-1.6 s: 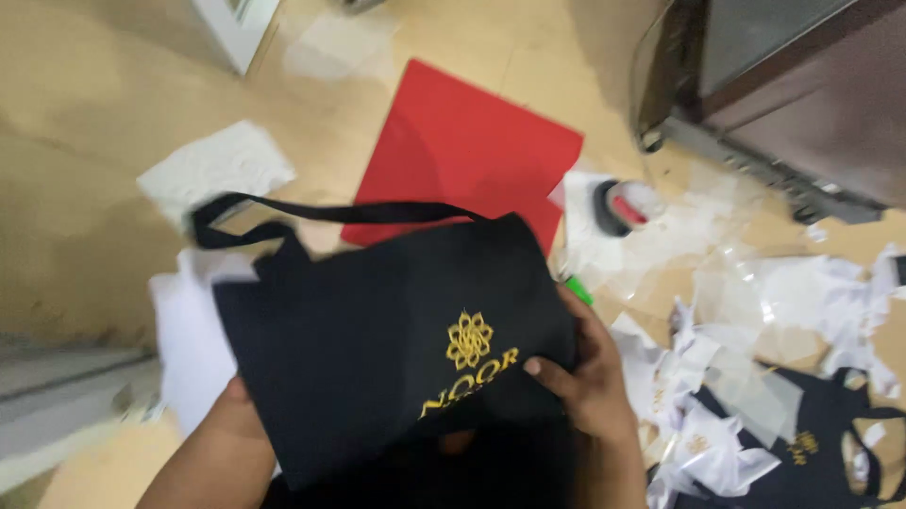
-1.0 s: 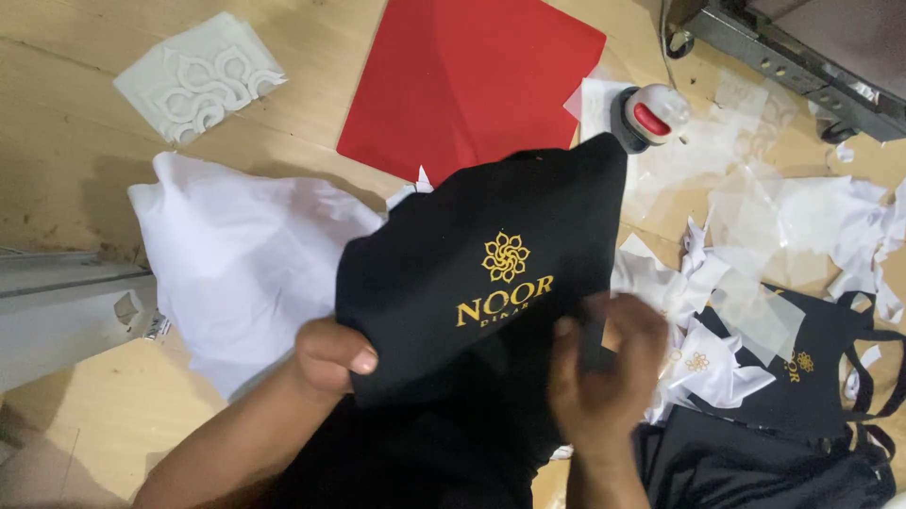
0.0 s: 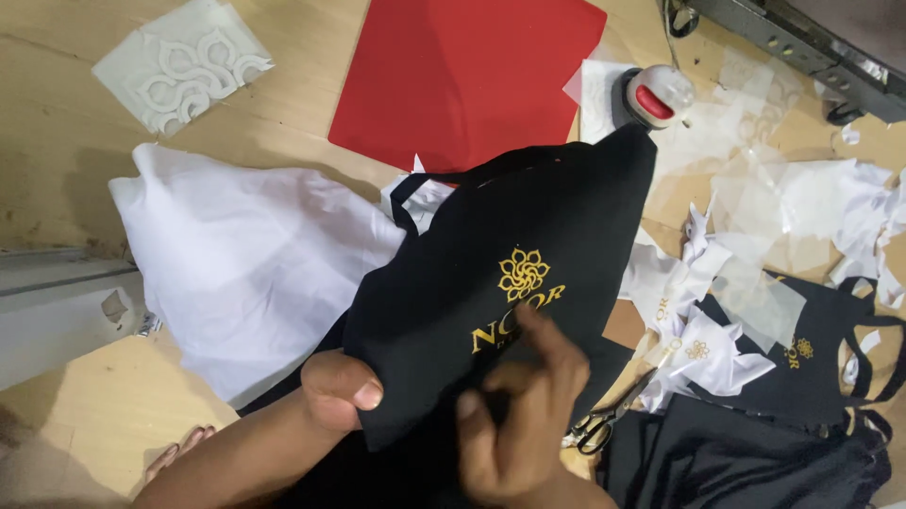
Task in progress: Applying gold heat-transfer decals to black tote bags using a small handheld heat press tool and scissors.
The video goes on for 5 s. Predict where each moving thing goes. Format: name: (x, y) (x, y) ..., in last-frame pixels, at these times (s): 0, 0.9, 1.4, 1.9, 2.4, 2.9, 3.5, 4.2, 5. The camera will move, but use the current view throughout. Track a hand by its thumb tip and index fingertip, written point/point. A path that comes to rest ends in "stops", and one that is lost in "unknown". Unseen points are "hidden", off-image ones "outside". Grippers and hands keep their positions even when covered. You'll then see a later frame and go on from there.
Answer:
black tote bag with gold logo: (498, 287) (501, 288) (500, 280) (497, 273) (499, 280) (503, 289) (507, 296) (504, 300) (511, 312)
left hand: (361, 390)/(458, 316) (368, 387)/(460, 317) (359, 370)/(445, 297) (359, 366)/(442, 287) (369, 380)/(447, 295) (380, 411)/(452, 371) (375, 413)/(450, 376) (371, 419)/(442, 381) (373, 420)/(443, 388)
right hand: (454, 412)/(486, 393) (428, 432)/(468, 403) (461, 417)/(496, 398) (444, 435)/(478, 414) (438, 437)/(475, 414) (445, 441)/(485, 412) (439, 445)/(480, 418) (461, 444)/(500, 412) (482, 447)/(511, 401)

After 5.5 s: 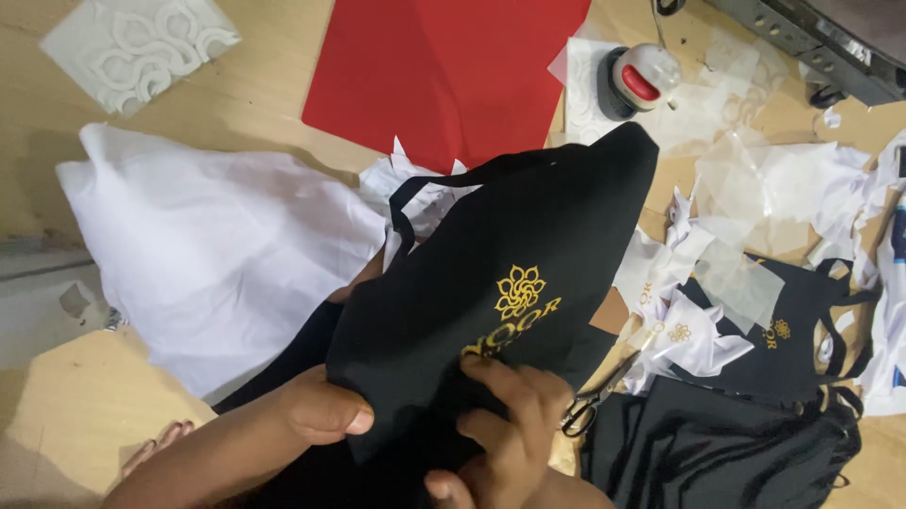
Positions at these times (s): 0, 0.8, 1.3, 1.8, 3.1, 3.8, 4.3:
black tote bag with gold logo: (494, 298) (490, 294) (487, 288) (493, 295) (487, 277) stops
left hand: (359, 424)/(418, 391) (352, 415)/(419, 382) (346, 404)/(422, 358) (357, 413)/(439, 366) (354, 398)/(432, 345) (354, 396)/(435, 341) (357, 398)/(434, 349)
right hand: (449, 453)/(486, 405) (450, 449)/(498, 399) (450, 447)/(501, 382) (406, 487)/(453, 423) (428, 465)/(473, 409) (414, 470)/(462, 408) (431, 456)/(481, 399)

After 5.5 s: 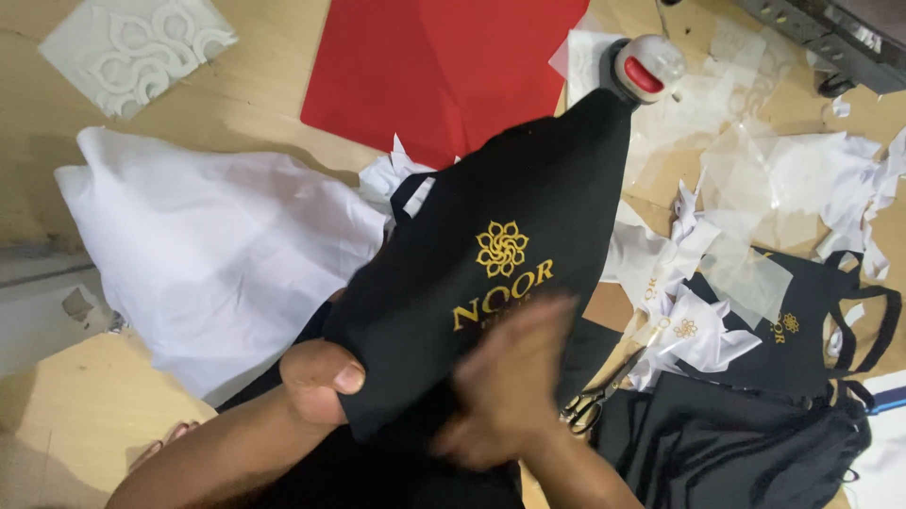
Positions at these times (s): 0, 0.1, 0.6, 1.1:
black tote bag with gold logo: (484, 266) (491, 266) (496, 286) (512, 306)
left hand: (343, 379)/(428, 294) (351, 383)/(438, 292) (340, 381)/(430, 277) (357, 403)/(436, 264)
right hand: (438, 437)/(475, 326) (438, 442)/(441, 358) (514, 370)/(547, 378) (542, 353)/(563, 344)

